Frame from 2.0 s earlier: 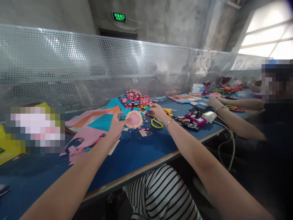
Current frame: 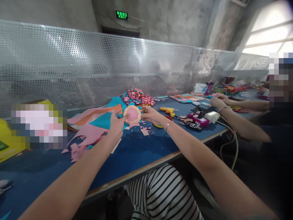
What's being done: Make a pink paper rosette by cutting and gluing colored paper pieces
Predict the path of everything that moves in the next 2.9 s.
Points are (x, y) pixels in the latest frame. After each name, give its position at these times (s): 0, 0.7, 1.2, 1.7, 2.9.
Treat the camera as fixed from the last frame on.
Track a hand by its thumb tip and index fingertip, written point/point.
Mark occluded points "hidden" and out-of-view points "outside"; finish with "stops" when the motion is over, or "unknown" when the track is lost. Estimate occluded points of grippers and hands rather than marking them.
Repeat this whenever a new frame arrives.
pink paper rosette: (132, 115) (135, 113) (133, 108) (132, 109) (133, 112)
left hand: (130, 114)/(121, 110) (133, 115)/(122, 106) (132, 117)/(134, 116) (129, 116)/(132, 118) (129, 115)/(129, 110)
right hand: (139, 116)/(140, 109) (144, 111)/(141, 110) (143, 113)/(139, 114) (141, 114)/(138, 114) (140, 114)/(138, 112)

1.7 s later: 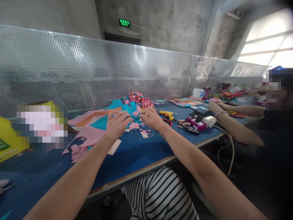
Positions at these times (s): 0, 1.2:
left hand: (130, 119)/(132, 120) (130, 117)/(130, 113)

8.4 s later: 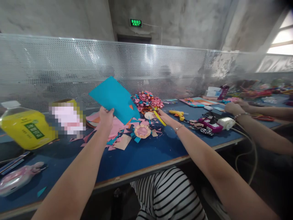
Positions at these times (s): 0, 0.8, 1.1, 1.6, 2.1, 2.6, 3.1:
yellow-handled scissors: (157, 116) (152, 116) stops
large blue paper sheet: (114, 100) (127, 101) (128, 100) stops
left hand: (114, 109)/(110, 106) (124, 106)/(120, 110) stops
right hand: (153, 114)/(154, 113) (146, 117)/(147, 114) (145, 116)/(147, 114) (145, 115)/(148, 114) stops

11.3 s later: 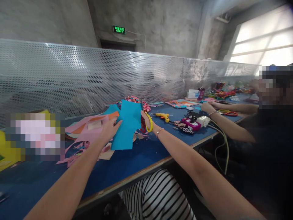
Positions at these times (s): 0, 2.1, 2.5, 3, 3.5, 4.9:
yellow-handled scissors: (146, 120) (135, 122) (135, 121) (147, 113) (140, 120) (136, 127)
large blue paper sheet: (127, 125) (95, 127) stops
narrow blue paper strip: hidden (118, 127) (118, 127) (129, 122) (118, 115) (121, 117)
left hand: (122, 121)/(119, 124) (114, 127)/(114, 123) (118, 128)/(120, 124) (126, 124)/(127, 126) (117, 118)/(118, 119) (124, 122)/(122, 122)
right hand: (141, 110)/(142, 119) (137, 127)/(136, 121) (139, 124)/(136, 119) (136, 116)/(141, 111) (133, 119)/(136, 116) (132, 127)/(133, 123)

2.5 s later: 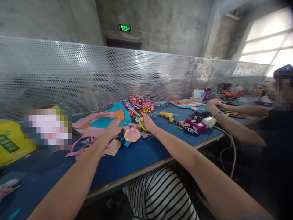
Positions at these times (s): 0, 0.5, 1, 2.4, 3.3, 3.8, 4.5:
yellow-handled scissors: (140, 119) (151, 112) (145, 118) (141, 124) (140, 124) (142, 124) (140, 122)
narrow blue paper strip: (123, 124) (134, 120) (124, 113) (126, 115) (129, 117) stops
left hand: (123, 125)/(125, 121) (131, 121)/(131, 123) (122, 115)/(123, 117) (129, 119)/(127, 120) (129, 115)/(125, 118) stops
right hand: (143, 122)/(141, 117) (141, 114)/(145, 109) (138, 117)/(141, 114) (137, 125)/(137, 121) (133, 123)/(134, 124) (134, 124)/(134, 125) (134, 121)/(138, 124)

